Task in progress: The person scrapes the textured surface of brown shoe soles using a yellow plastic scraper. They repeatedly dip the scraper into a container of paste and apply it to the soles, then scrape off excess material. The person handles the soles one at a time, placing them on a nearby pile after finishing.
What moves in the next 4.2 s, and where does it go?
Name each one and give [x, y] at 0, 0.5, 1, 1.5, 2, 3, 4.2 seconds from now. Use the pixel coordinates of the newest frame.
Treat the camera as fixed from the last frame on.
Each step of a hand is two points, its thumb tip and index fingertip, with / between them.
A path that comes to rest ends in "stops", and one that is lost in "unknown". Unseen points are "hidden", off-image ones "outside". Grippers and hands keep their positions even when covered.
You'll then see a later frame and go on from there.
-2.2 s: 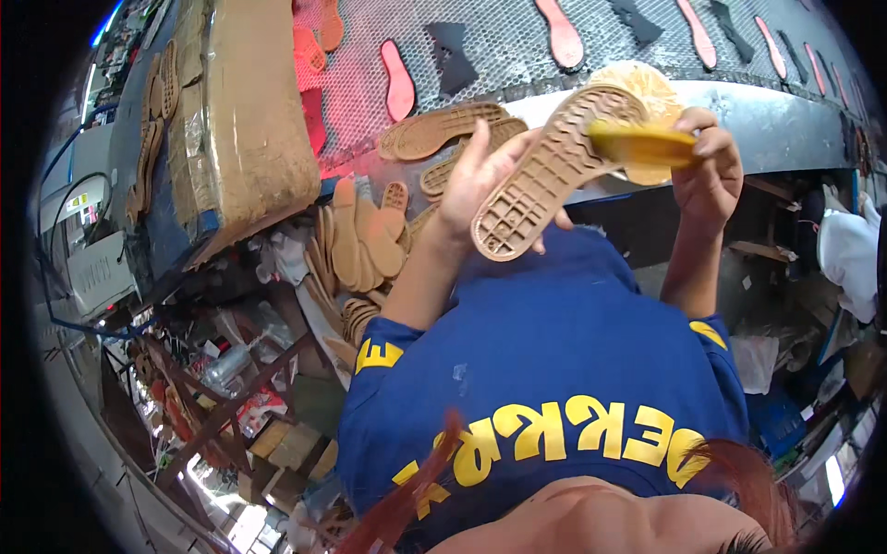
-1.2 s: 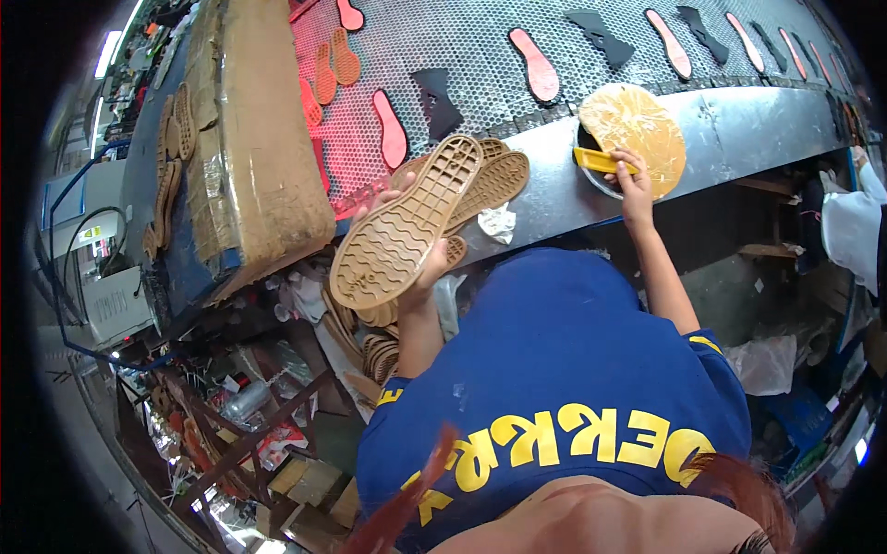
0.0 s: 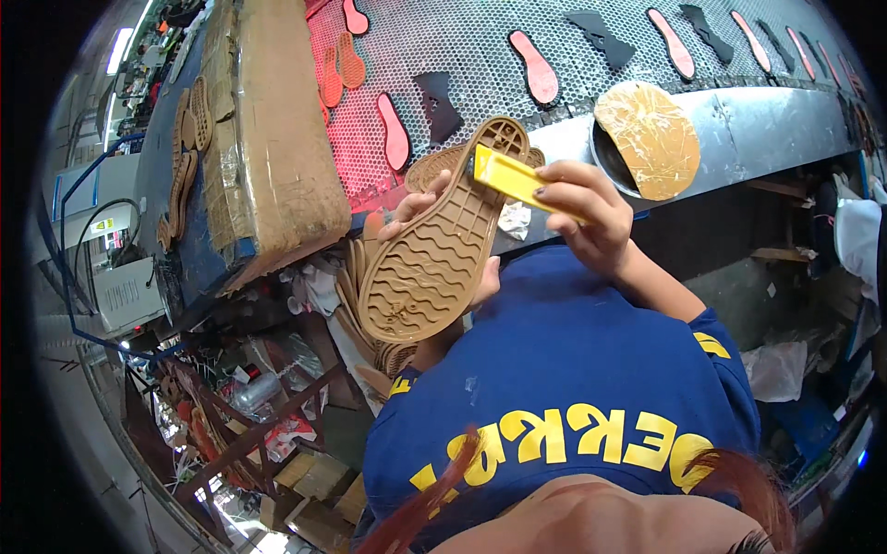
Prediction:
yellow plastic scraper brush: [527, 184] [478, 238] [454, 269] [473, 267] [528, 144] [484, 205] [625, 154]
brown rubber shoe sole: [441, 233] [444, 221] [464, 212] [471, 221] [428, 195] [472, 193] [374, 54]
brown rubber shoe sole: [502, 179] [502, 179] [502, 179] [502, 179] [502, 179] [502, 179] [463, 166]
left hand: [500, 273]/[478, 193] [413, 216]/[428, 183] [512, 231]/[460, 164] [477, 225]/[479, 169] [364, 175]/[429, 129] [425, 136]/[484, 118] [457, 187]/[438, 162]
right hand: [540, 225]/[545, 190] [499, 294]/[503, 248] [487, 319]/[488, 282] [520, 306]/[512, 279] [546, 155]/[539, 133] [511, 209]/[486, 202] [632, 155]/[631, 146]

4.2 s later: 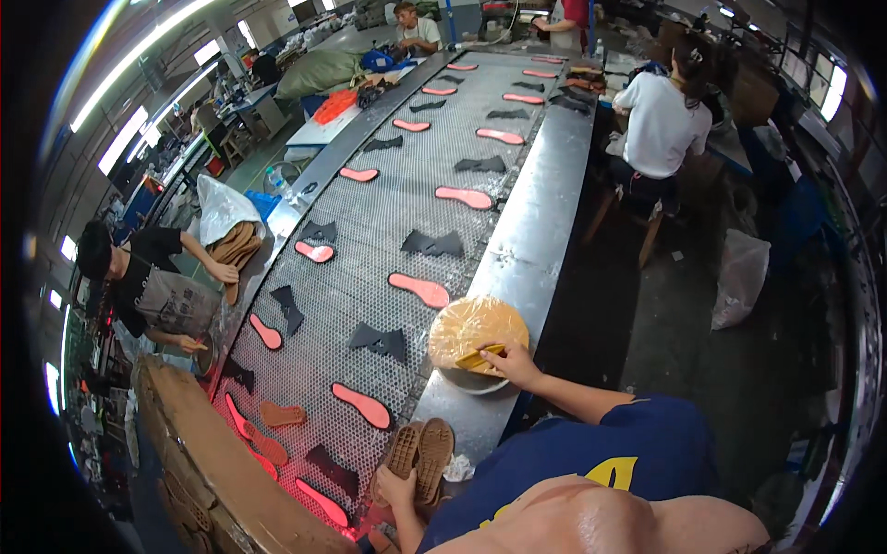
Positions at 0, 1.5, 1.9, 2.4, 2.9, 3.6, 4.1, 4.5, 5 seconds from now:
yellow plastic scraper brush: [480, 359] [480, 381] hidden hidden hidden [467, 361] [449, 303] [439, 346] [439, 355]
brown rubber shoe sole: [401, 457] [380, 499] [419, 469] [370, 497] [381, 471] [404, 434] [427, 409] [445, 397] [428, 412]
left hand: [415, 470]/[387, 463] [357, 506]/[354, 508] [410, 476]/[400, 473] [352, 496]/[341, 497] [371, 472]/[371, 454] [387, 455]/[406, 436] [390, 445]/[419, 418] [399, 438]/[436, 410] [412, 436]/[444, 405]
right hand: [483, 355]/[479, 350] [485, 384]/[478, 382] [488, 379]/[482, 375] [484, 379]/[477, 376] [474, 383]/[471, 379] [472, 347]/[468, 350] [479, 290]/[460, 294] [471, 361]/[454, 348] [462, 373]/[458, 353]

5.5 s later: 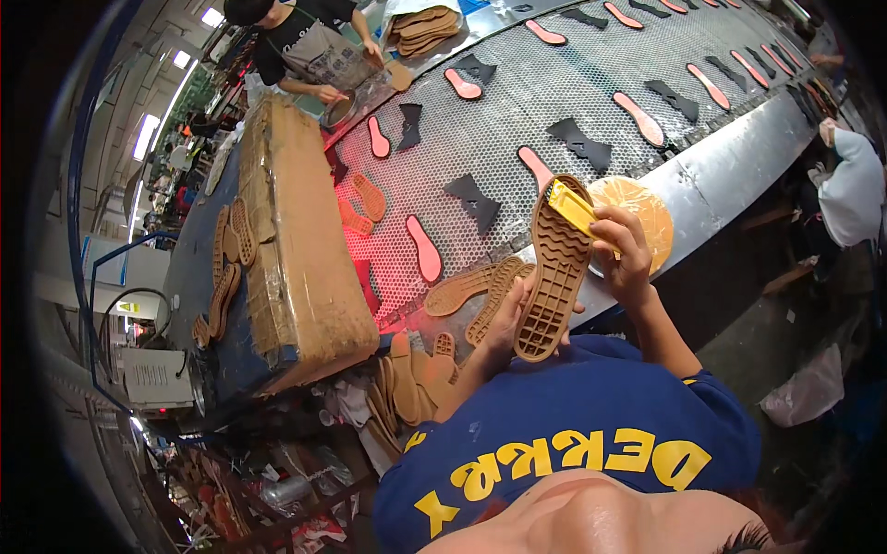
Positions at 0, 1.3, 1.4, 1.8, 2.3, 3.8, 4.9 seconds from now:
yellow plastic scraper brush: [579, 213] [549, 278] [541, 288] [550, 275] hidden [569, 242] [518, 281]
brown rubber shoe sole: [554, 269] [521, 252] [515, 253] [503, 261] [459, 293] [495, 267] [495, 270]
left hand: [514, 274]/[562, 268] [471, 253]/[529, 250] [466, 251]/[524, 245] [468, 266]/[514, 255] [451, 304]/[472, 287] [474, 286]/[507, 269] [469, 291]/[503, 279]
right hand: [591, 242]/[597, 225] [565, 295]/[568, 287] [556, 307]/[559, 297] [570, 282]/[570, 278] [590, 278]/[584, 269] [595, 249]/[580, 242] [533, 299]/[529, 282]

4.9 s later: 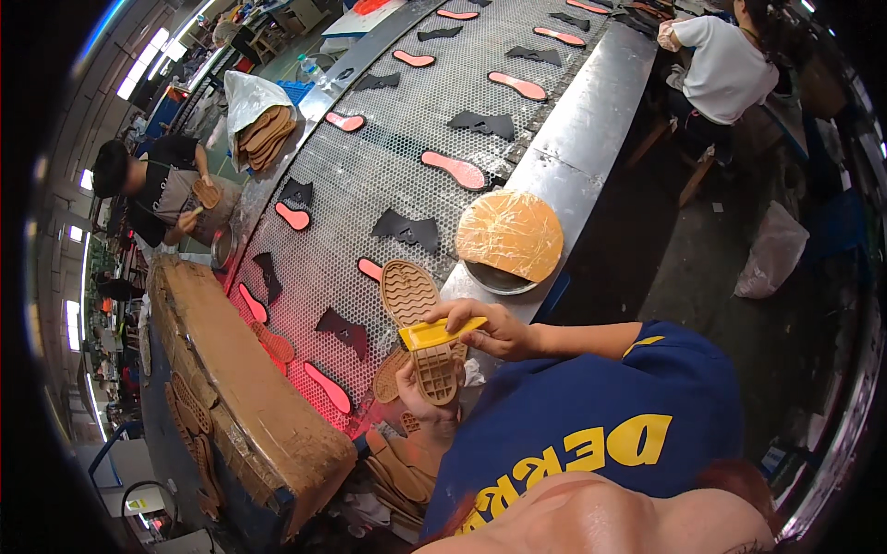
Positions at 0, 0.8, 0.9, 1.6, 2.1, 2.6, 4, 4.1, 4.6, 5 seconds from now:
yellow plastic scraper brush: [439, 331] [414, 327] [409, 328] [417, 324] [421, 344] [453, 317] [494, 287] [496, 280] [465, 321] [477, 311]
brown rubber shoe sole: [419, 331] [413, 330] [403, 332] [407, 312] [412, 304] [435, 293] [391, 418] [391, 413] [404, 394] [417, 384]
left hand: [406, 362]/[430, 335] [394, 354]/[417, 333] [382, 361]/[406, 335] [379, 332]/[405, 302] [380, 316]/[418, 287] [399, 308]/[434, 274] [428, 402]/[374, 379] [423, 402]/[366, 384] [445, 376]/[380, 361] [459, 374]/[422, 334]
right hand: [461, 340]/[450, 327] [431, 343]/[429, 328] [428, 345]/[425, 328] [425, 338]/[424, 320] [432, 359]/[427, 344] [469, 310]/[468, 291] [500, 285]/[494, 283] [503, 270]/[497, 272] [487, 352]/[481, 318] [490, 344]/[490, 314]

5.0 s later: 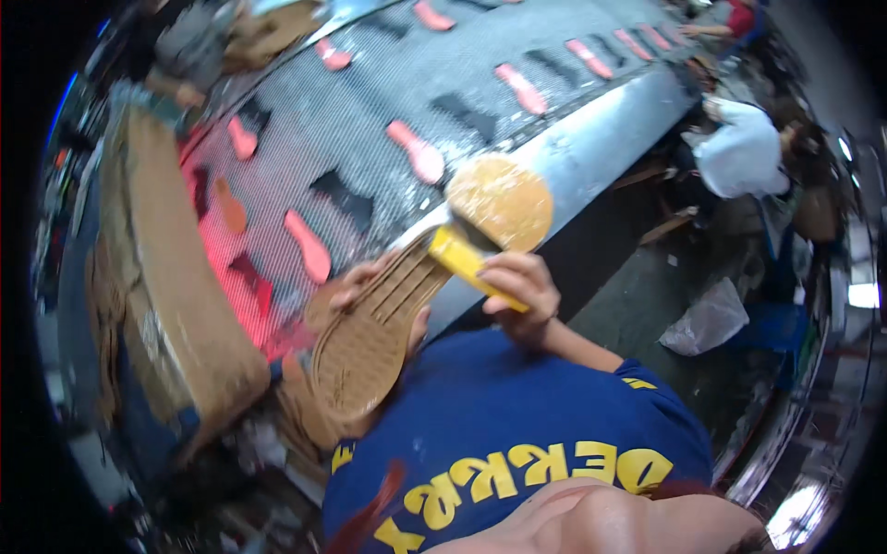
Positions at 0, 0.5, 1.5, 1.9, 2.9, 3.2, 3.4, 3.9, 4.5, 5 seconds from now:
yellow plastic scraper brush: [474, 267] [463, 257] [420, 270] [421, 272] [396, 355] [397, 363] [396, 358] [395, 366] [439, 233] [420, 235]
brown rubber shoe sole: [381, 325] [421, 310] [327, 284] [306, 322] [326, 374] [315, 384] [322, 379] [333, 366] [353, 309] [365, 320]
left hand: [428, 327]/[405, 271] [431, 302]/[415, 251] [426, 290]/[386, 243] [438, 287]/[409, 240] [453, 319]/[409, 261] [416, 306]/[424, 265] [390, 291]/[414, 270] [401, 284]/[429, 267] [330, 259]/[405, 244] [356, 260]/[418, 256]
right hand: [477, 306]/[485, 275] [459, 294]/[469, 263] [424, 308]/[428, 274] [424, 311]/[432, 277] [426, 410]/[415, 365] [428, 414]/[414, 369] [434, 410]/[419, 366] [442, 403]/[438, 376] [453, 242]/[447, 226] [431, 239]/[421, 230]

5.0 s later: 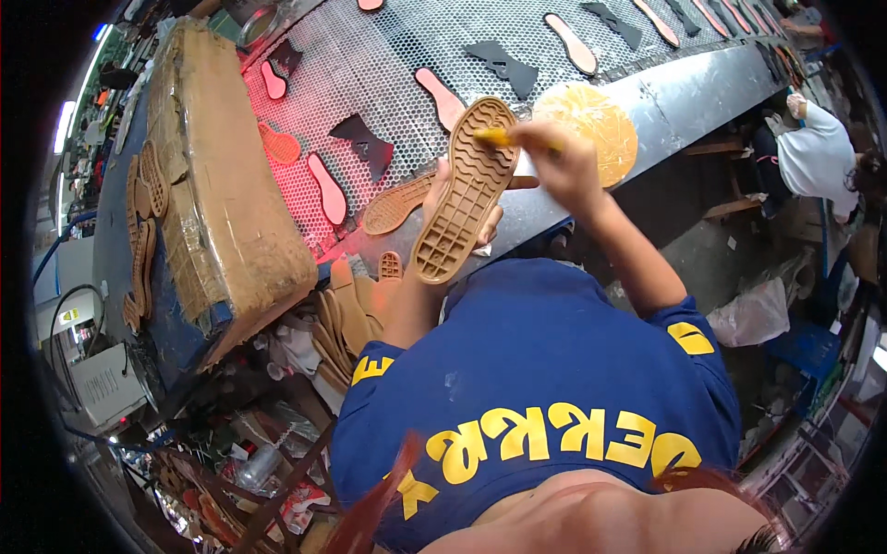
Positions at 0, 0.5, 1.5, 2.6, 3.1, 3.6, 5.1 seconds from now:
yellow plastic scraper brush: [513, 137] [470, 233] [574, 196] [547, 164] [558, 163] [563, 165] [551, 158]
brown rubber shoe sole: [466, 190] [458, 180] [327, 92] stops
brown rubber shoe sole: [402, 202] [402, 202] [395, 200] [353, 214] [403, 206] [390, 178] [419, 181]
left hand: [436, 155]/[505, 161] [442, 146]/[501, 139] [399, 231]/[376, 199] [348, 207]/[341, 199] [403, 210]/[396, 209] [396, 198]/[392, 194] [412, 206]/[441, 184]
right hand: [524, 144]/[514, 132] [492, 228]/[477, 222] [582, 196]/[580, 190] [542, 176]/[540, 169] [556, 170]/[553, 163] [559, 173]/[553, 165] [555, 153]/[555, 150]

